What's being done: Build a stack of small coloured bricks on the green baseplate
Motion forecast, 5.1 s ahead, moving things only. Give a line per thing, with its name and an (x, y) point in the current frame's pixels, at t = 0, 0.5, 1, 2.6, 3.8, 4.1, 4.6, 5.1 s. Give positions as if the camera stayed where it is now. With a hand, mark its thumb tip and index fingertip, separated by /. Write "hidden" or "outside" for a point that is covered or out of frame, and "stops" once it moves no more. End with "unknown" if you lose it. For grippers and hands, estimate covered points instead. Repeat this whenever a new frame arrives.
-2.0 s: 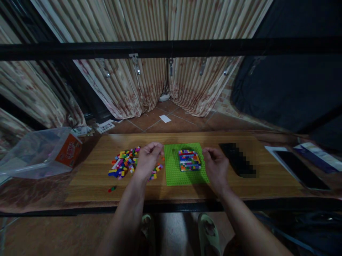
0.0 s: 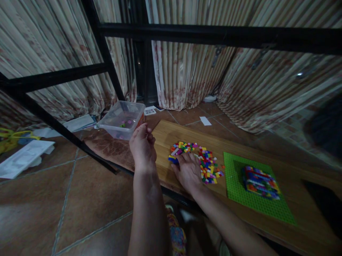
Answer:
flat blue brick: (174, 161) (181, 157) (257, 174) (260, 183) stops
left hand: (148, 125)/(146, 126) (159, 123)/(156, 124) (232, 154)/(231, 156) (259, 186)/(256, 182) (244, 172)/(243, 169) (223, 156)/(224, 155) (212, 159)/(215, 164) (212, 160)/(212, 164)
right hand: (174, 164)/(174, 157) (180, 160)/(179, 152) (255, 177)/(253, 168) (275, 182)/(271, 178) (296, 178)/(281, 177) (308, 179)/(296, 175) (229, 184)/(222, 178) (214, 181)/(211, 179)

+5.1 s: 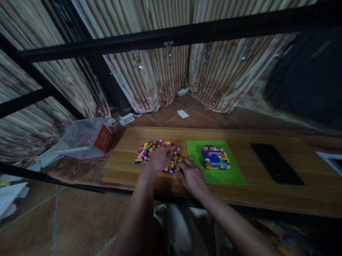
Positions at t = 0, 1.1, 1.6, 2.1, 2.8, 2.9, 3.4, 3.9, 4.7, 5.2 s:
small yellow brick: hidden (195, 155) (197, 154) (217, 151) hidden hidden hidden hidden hidden hidden
left hand: (172, 153)/(175, 156) (197, 155)/(193, 157) (201, 156)/(198, 159) (199, 155)/(197, 158) (206, 166)/(211, 162) (206, 166)/(211, 162) (208, 167)/(211, 160) (208, 168)/(210, 161) (209, 168)/(212, 163) (209, 167)/(212, 162)
right hand: (179, 171)/(177, 170) (195, 158)/(195, 151) (199, 155)/(197, 155) (218, 153)/(214, 149) (213, 160)/(209, 159) (212, 159)/(208, 159) (217, 157)/(214, 157) (216, 158)/(214, 158) stops

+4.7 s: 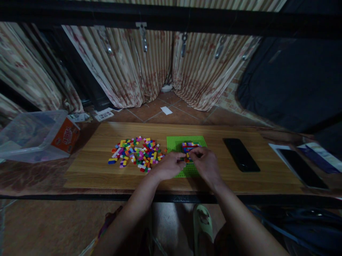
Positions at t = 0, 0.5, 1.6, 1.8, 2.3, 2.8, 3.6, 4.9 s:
small blue brick: hidden hidden (175, 159) (163, 167) (160, 160) hidden hidden hidden
left hand: (185, 164)/(189, 159) (185, 163)/(189, 158) (157, 150)/(161, 148) (142, 154)/(148, 153) (153, 160)/(157, 154) (151, 157)/(156, 152) (168, 155)/(167, 159) (183, 164)/(188, 158)
right hand: (191, 152)/(190, 155) (191, 153)/(190, 156) (178, 160)/(176, 159) (166, 169)/(164, 168) (165, 163)/(161, 160) (165, 160)/(161, 158) (166, 155)/(165, 155) (187, 155)/(182, 156)

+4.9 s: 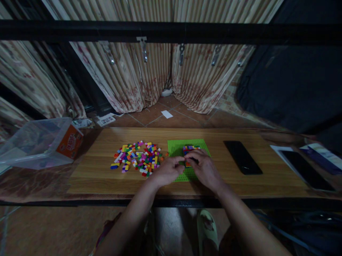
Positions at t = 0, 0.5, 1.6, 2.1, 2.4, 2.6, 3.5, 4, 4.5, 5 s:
small red and white brick: hidden hidden (184, 166) (185, 169) (186, 174) (186, 172) (190, 174) (191, 179) (183, 162) (188, 160)
left hand: (185, 168)/(189, 162) (185, 170)/(189, 161) (187, 163)/(187, 162) (188, 165)/(186, 160) (189, 169)/(186, 160) (188, 169)/(186, 160) (191, 171)/(188, 161) (194, 175)/(190, 160) (188, 164)/(183, 155) (193, 163)/(189, 164)
right hand: (188, 159)/(183, 160) (189, 156)/(186, 156) (189, 160)/(183, 160) (190, 161)/(187, 161) (190, 161)/(188, 162) (189, 161)/(188, 162) (192, 156)/(191, 156) (191, 156)/(189, 157) (195, 156)/(192, 155) (189, 160)/(187, 161)

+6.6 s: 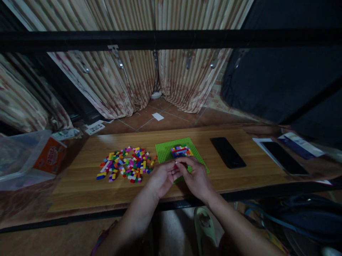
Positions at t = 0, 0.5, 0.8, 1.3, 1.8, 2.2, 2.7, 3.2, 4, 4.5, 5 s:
left hand: (177, 163)/(179, 162) (181, 163)/(181, 167) (179, 162)/(179, 168) (175, 163)/(176, 166) (177, 162)/(176, 168) (177, 162)/(177, 167) (163, 150)/(171, 155) (170, 155)/(176, 157) (169, 159)/(171, 161) (175, 163)/(176, 161) (178, 160)/(178, 161)
right hand: (179, 164)/(175, 162) (181, 164)/(177, 161) (185, 162)/(182, 162) (179, 164)/(177, 163) (179, 162)/(178, 163) (180, 162)/(177, 163) (179, 162)/(175, 159) (173, 166)/(169, 163) (183, 160)/(180, 159) (181, 162)/(179, 161) (182, 162)/(180, 163)

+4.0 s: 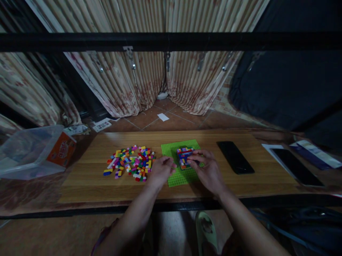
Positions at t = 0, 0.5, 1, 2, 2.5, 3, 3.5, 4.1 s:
yellow brick: hidden hidden hidden hidden hidden hidden (123, 150) (175, 155)
left hand: (175, 159)/(176, 162) (181, 164)/(181, 162) (184, 162)/(183, 162) (183, 162)/(181, 157) (115, 156)/(116, 147) (120, 158)/(122, 154) (131, 149)/(131, 150) (183, 160)/(179, 158)
right hand: (189, 161)/(187, 160) (187, 163)/(185, 162) (188, 163)/(185, 164) (188, 161)/(192, 154) (191, 159)/(193, 154) (191, 158)/(192, 154) (191, 156)/(190, 153) (182, 159)/(180, 161)

